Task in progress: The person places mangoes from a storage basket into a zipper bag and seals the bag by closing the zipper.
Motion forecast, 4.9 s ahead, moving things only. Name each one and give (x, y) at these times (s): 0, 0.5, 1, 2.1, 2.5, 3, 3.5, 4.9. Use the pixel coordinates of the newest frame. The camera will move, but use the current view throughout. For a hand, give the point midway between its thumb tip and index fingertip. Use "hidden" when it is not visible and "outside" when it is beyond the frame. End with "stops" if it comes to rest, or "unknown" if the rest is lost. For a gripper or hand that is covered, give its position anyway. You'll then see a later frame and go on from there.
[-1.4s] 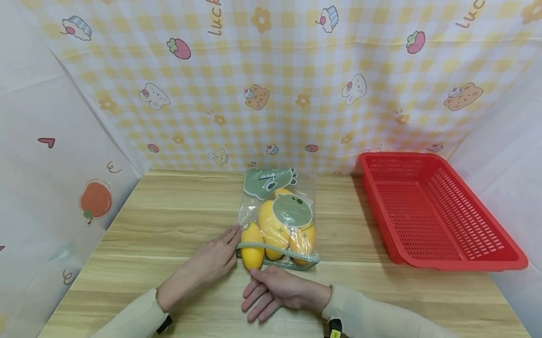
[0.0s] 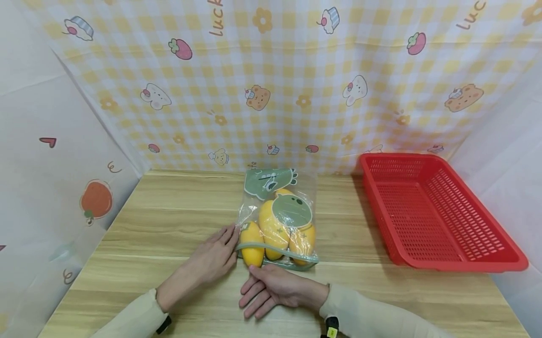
right hand: (241, 283) (242, 281) (243, 279) (240, 276) stops

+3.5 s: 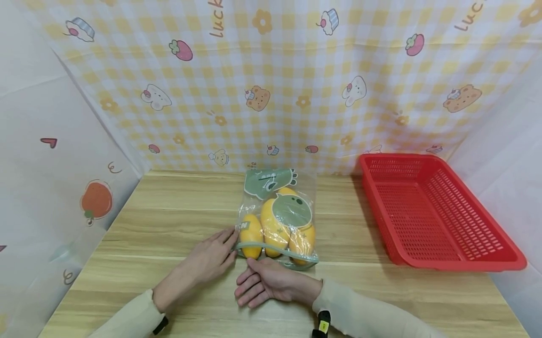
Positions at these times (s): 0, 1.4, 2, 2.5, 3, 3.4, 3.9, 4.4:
right hand: (237, 273) (239, 271) (238, 269) (239, 268) (239, 273) (238, 287) (249, 292) (263, 291)

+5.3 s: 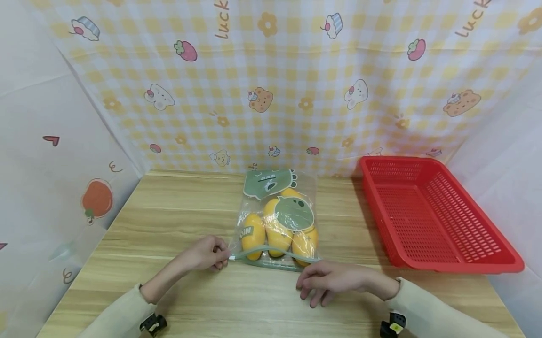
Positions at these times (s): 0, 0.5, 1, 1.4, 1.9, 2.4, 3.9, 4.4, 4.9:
right hand: (299, 289) (319, 274) (301, 253) (266, 255) (241, 265) (231, 263) (231, 256) (234, 255) (236, 254)

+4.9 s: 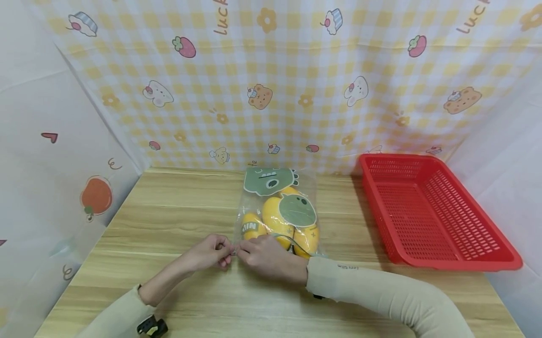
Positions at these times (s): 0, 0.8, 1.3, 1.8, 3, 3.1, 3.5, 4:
right hand: (236, 252) (240, 252) (243, 252) (245, 252) (251, 252) (251, 251) (254, 252) (256, 253)

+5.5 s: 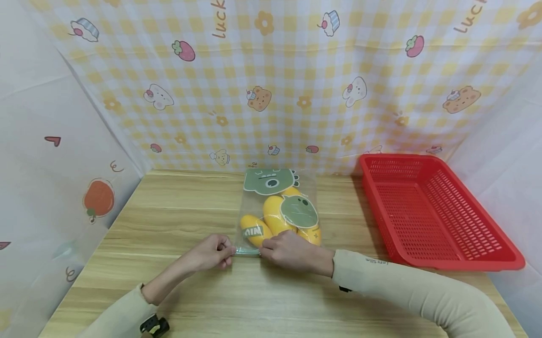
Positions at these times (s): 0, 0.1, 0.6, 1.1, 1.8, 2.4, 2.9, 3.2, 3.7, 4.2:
right hand: (262, 254) (263, 254) (264, 254) (265, 253) (267, 252) (267, 252) (268, 252) (269, 253) (271, 253) (273, 253)

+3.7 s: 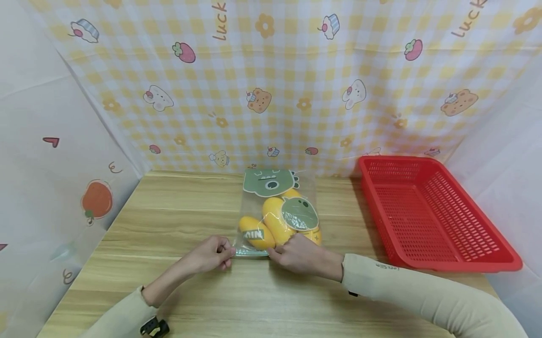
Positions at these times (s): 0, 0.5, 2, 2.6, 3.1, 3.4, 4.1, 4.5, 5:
right hand: (271, 254) (273, 254) (280, 256) (280, 256) (282, 256) (282, 255) (284, 257) stops

